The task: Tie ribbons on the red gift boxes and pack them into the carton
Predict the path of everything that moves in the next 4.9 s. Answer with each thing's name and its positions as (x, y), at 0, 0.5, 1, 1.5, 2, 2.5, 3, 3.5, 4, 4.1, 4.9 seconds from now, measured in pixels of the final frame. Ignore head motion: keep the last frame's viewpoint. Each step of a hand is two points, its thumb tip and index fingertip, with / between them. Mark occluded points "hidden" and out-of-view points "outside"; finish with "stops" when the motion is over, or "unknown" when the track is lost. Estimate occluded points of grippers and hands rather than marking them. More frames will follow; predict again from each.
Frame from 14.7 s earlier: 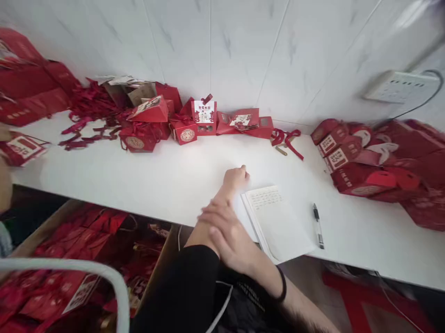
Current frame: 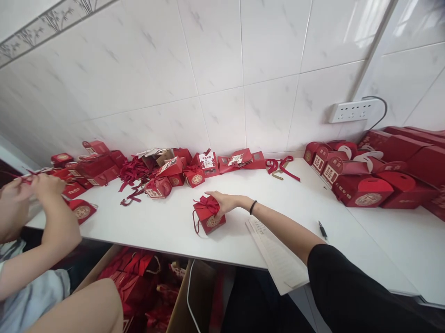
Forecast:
red gift box with ribbon bow and cord handle: (209, 214) (252, 187) (279, 191) (271, 191) (273, 193) (274, 195) (276, 195) (269, 193) (267, 191) stops
right hand: (217, 223)/(203, 193) (250, 201)/(256, 169) (282, 201)/(285, 178) (285, 191)/(286, 182) (283, 194)/(285, 184) (286, 191)/(286, 192) (278, 193)/(275, 195) (279, 190)/(283, 194) (276, 195)/(283, 203) (275, 197)/(282, 204) (282, 201)/(292, 204)

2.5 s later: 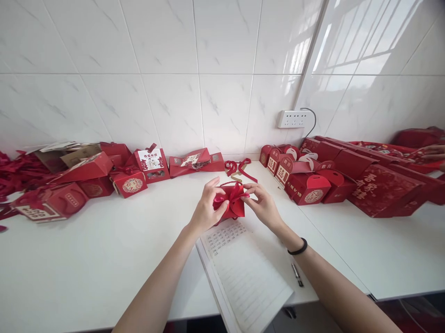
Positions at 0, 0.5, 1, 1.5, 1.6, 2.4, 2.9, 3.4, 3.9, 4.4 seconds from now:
red gift box with ribbon bow and cord handle: (230, 202) (232, 202) (225, 200) (223, 198) (222, 198) (221, 201) (229, 203) stops
left hand: (226, 201)/(226, 195) (234, 205)/(237, 199) (224, 197)/(224, 199) (220, 196)/(222, 197) (220, 196)/(221, 197) (218, 196)/(218, 198) (227, 202)/(227, 203) stops
right hand: (243, 196)/(244, 197) (234, 199)/(231, 201) (236, 194)/(241, 200) (232, 202)/(240, 211) (232, 204)/(240, 212) (239, 209)/(251, 212) (242, 194)/(242, 199) (247, 192)/(247, 195) (246, 195)/(244, 196) (244, 194)/(243, 198)

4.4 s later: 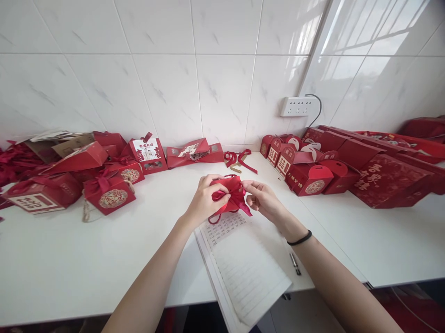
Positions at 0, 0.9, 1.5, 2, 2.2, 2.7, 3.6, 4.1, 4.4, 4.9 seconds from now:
right hand: (243, 185)/(242, 189) (217, 221)/(215, 221) (216, 219)/(211, 219) (218, 213)/(217, 220) (219, 213)/(216, 220) (220, 218)/(220, 225) (237, 193)/(247, 205) (243, 205)/(259, 209) (242, 194)/(244, 189) (244, 185)/(247, 196)

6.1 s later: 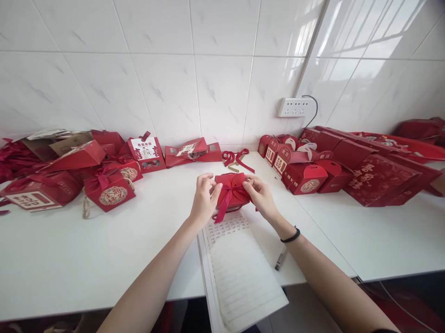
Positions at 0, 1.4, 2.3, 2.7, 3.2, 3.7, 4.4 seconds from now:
left hand: (219, 185)/(216, 190) (219, 186)/(217, 190) (217, 185)/(217, 189) (216, 185)/(216, 189) (215, 185)/(215, 189) (222, 187)/(221, 188) (233, 201)/(236, 202)

